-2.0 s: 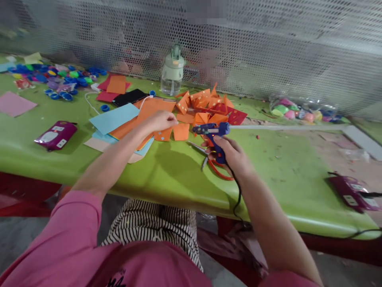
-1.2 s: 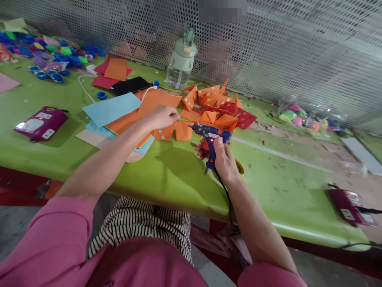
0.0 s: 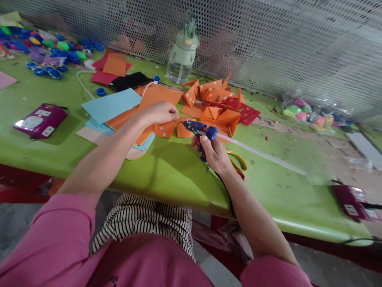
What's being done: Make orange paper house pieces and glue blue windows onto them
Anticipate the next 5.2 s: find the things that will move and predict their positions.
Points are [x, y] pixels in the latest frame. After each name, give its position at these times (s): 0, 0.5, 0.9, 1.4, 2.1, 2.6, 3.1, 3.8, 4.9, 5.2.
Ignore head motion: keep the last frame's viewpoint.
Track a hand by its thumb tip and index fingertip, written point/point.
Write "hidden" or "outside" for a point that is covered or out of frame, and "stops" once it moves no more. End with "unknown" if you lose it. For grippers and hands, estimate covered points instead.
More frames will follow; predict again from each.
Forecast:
blue hot glue gun: [202, 132] [202, 132] [201, 132] [201, 133] [201, 134] [237, 144] [239, 160] stops
right hand: [201, 133]/[193, 145] [201, 133]/[194, 146] [201, 134]/[197, 148] [199, 135]/[198, 149] [198, 135]/[198, 150] [222, 152]/[234, 151] [235, 137]/[234, 137] [216, 133]/[214, 132] [217, 132]/[216, 131] [219, 130]/[219, 129]

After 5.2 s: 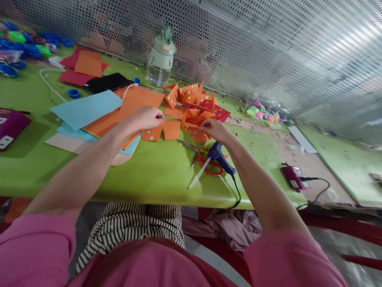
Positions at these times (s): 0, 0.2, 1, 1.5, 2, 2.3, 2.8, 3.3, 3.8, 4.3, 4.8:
tiny blue paper window: hidden hidden [197, 129] [197, 129] [175, 129] [170, 122] hidden hidden hidden hidden hidden
left hand: [161, 121]/[162, 124] [161, 121]/[163, 124] [161, 121]/[162, 124] [161, 120]/[162, 124] [162, 120]/[162, 124] [163, 118]/[166, 115] [168, 121]/[171, 120] [169, 116]/[169, 118] [165, 114]/[167, 115] [163, 124]/[164, 124] [165, 124]/[165, 123]
right hand: [199, 128]/[199, 128] [200, 130]/[198, 128] [200, 131]/[199, 130] [197, 128]/[199, 130] [171, 129]/[177, 129] [170, 124]/[168, 124] [169, 125]/[172, 113] [175, 119]/[176, 121] [173, 123]/[175, 126] [168, 124]/[169, 126] [168, 124]/[169, 125]

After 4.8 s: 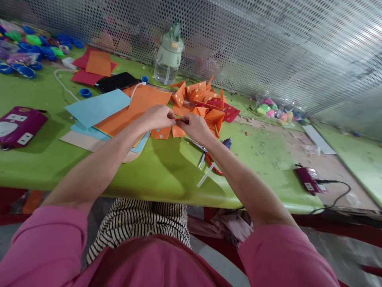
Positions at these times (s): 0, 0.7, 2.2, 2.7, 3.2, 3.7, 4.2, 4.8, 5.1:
blue hot glue gun: [226, 144] [226, 144] [235, 149] [204, 134] [200, 133] [196, 133] stops
right hand: [176, 123]/[177, 124] [187, 124]/[187, 118] [234, 156]/[231, 146] [194, 139]/[193, 144] unknown

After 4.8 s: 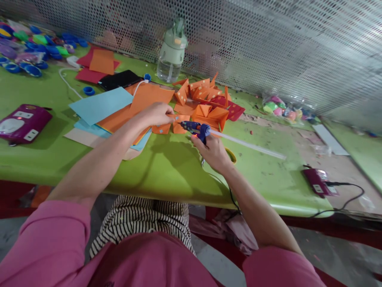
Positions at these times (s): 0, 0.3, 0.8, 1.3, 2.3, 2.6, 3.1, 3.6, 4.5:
blue hot glue gun: [199, 130] [199, 130] [227, 144] [228, 156] [228, 156] [228, 156] [228, 156] [229, 151] [244, 154]
small orange paper house piece: [180, 124] [180, 124] [182, 125] [181, 125] [181, 125] [180, 127] [179, 124] [183, 125] [197, 104]
tiny blue paper window: [177, 118] [176, 119] [178, 119] [177, 120] [177, 121] [178, 121] [179, 121] [180, 120] [187, 102]
tiny blue paper window: hidden hidden hidden hidden [195, 127] [182, 126] [181, 126] [180, 125] [191, 108]
left hand: [172, 120]/[171, 121] [172, 120]/[171, 121] [173, 120]/[172, 121] [175, 121]/[172, 121] [174, 122]/[172, 123] [174, 122]/[173, 122] [175, 123]/[173, 123] [173, 122]/[173, 124] [186, 109]/[185, 108]
right hand: [191, 136]/[198, 144] [191, 136]/[198, 144] [216, 151]/[224, 148] [225, 133]/[224, 133] [196, 127]/[196, 128] [184, 126]/[182, 127] [183, 124]/[181, 124] [223, 141]/[221, 139] [203, 112]/[209, 112]

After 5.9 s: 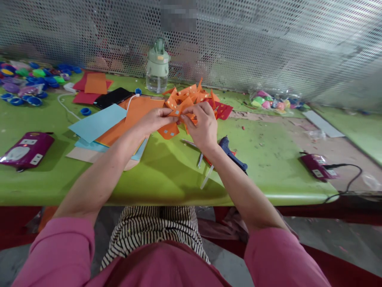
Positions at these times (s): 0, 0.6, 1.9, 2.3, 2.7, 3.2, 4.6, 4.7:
blue hot glue gun: [229, 151] [229, 151] [229, 151] [229, 151] [229, 151] [229, 151] [198, 144] [196, 144]
small orange paper house piece: [183, 110] [183, 110] [181, 116] [183, 120] [185, 133] [180, 131] [173, 132] [173, 132]
tiny blue paper window: [177, 112] hidden hidden [177, 120] [179, 129] [174, 130] [168, 128] [168, 128]
tiny blue paper window: hidden [179, 114] [179, 120] [181, 123] [182, 134] [176, 134] [170, 132] [170, 133]
left hand: [184, 116]/[180, 121] [184, 120]/[181, 123] [179, 126]/[182, 126] [179, 125]/[178, 128] [179, 133]/[178, 133] [173, 132]/[172, 134] [166, 133]/[166, 130] [165, 133]/[166, 131]
right hand: [183, 114]/[182, 115] [185, 117]/[185, 120] [185, 122]/[187, 125] [193, 122]/[191, 119] [204, 139]/[210, 127] [205, 133]/[208, 122] [195, 149]/[194, 154] unknown

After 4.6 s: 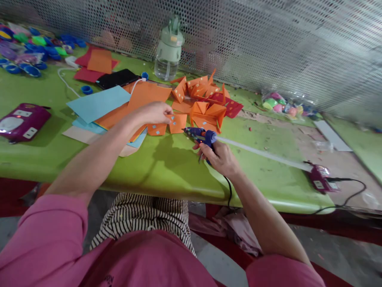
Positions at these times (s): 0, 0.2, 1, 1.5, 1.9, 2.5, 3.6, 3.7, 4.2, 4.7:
blue hot glue gun: [203, 137] [201, 137] [193, 138] [194, 137] [192, 137] [233, 142] [225, 148] stops
tiny blue paper window: [205, 123] [205, 123] [205, 123] [205, 123] [205, 123] [205, 123] hidden hidden [193, 129] [182, 132]

